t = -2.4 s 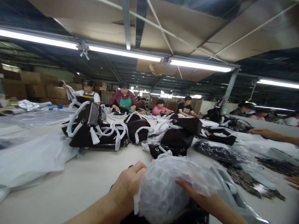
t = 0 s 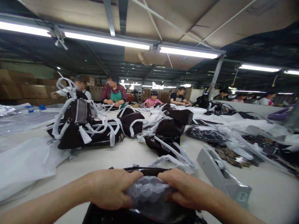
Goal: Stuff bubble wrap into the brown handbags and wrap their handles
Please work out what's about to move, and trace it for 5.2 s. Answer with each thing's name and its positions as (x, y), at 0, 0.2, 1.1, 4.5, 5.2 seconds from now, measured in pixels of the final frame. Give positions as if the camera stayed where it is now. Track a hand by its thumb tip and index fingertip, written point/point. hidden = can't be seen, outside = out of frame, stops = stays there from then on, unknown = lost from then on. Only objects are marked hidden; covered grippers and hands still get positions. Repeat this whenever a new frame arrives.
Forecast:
clear bubble wrap: (148, 190) (149, 191) (147, 190) (138, 189) (154, 179)
dark brown handbag: (143, 213) (142, 217) (146, 211) (146, 205) (145, 190)
left hand: (127, 201)/(140, 186) (136, 198)/(143, 181) (120, 191)/(125, 193) (123, 201)/(125, 203) (134, 183)/(143, 168)
right hand: (170, 200)/(166, 195) (165, 191)/(161, 185) (177, 178)/(171, 173) (146, 182)/(142, 178) (176, 155)/(169, 151)

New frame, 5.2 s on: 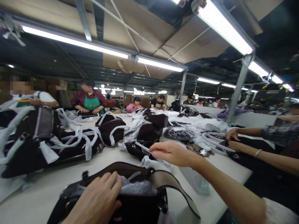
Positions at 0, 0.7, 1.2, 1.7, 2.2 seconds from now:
dark brown handbag: (124, 202) (123, 208) (115, 197) (116, 194) (114, 196)
left hand: (111, 199)/(122, 179) (127, 201)/(136, 183) (137, 202)/(147, 188) (135, 188)/(141, 186) (159, 196)/(162, 180)
right hand: (151, 158)/(146, 156) (147, 168)/(138, 160) (152, 152)/(146, 152) (174, 177)/(173, 178) (166, 167)/(160, 156)

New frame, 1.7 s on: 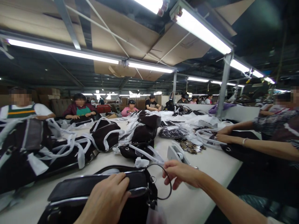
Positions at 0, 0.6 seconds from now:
dark brown handbag: (105, 198) (97, 198)
left hand: (123, 190)/(130, 188) (142, 193)/(147, 179)
right hand: (162, 175)/(162, 176) (146, 165)/(142, 156)

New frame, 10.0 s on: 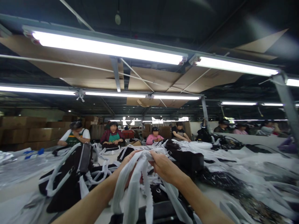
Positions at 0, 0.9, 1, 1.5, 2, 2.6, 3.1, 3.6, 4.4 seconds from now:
dark brown handbag: (149, 213) (153, 214) (158, 212) (156, 209) (154, 191) (151, 193) (152, 200) (157, 209) outside
white wrapping strip: (146, 156) (153, 154) (155, 156) (160, 170) (153, 142) (152, 144) (150, 144) (155, 131) (141, 137)
left hand: (144, 161)/(144, 153) (153, 154)/(153, 149) (153, 154)/(153, 148) (153, 155)/(153, 149) (150, 139)/(151, 140) (147, 141)/(151, 143) (144, 143)/(147, 143) (147, 142)/(151, 146) (134, 142)/(137, 144)
right hand: (152, 161)/(148, 162) (159, 172)/(150, 167) (163, 172)/(157, 164) unknown

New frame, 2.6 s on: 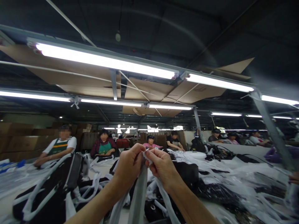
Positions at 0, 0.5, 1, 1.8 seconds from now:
dark brown handbag: (145, 208) (145, 216) outside outside
white wrapping strip: (147, 156) (145, 156) (149, 142) (136, 148)
left hand: (141, 152)/(145, 154) (139, 154)/(142, 154) (141, 154)/(146, 157) (129, 153)/(132, 155)
right hand: (145, 150)/(147, 157) (140, 148)/(142, 152) (149, 130)/(150, 134) (153, 193)/(152, 180)

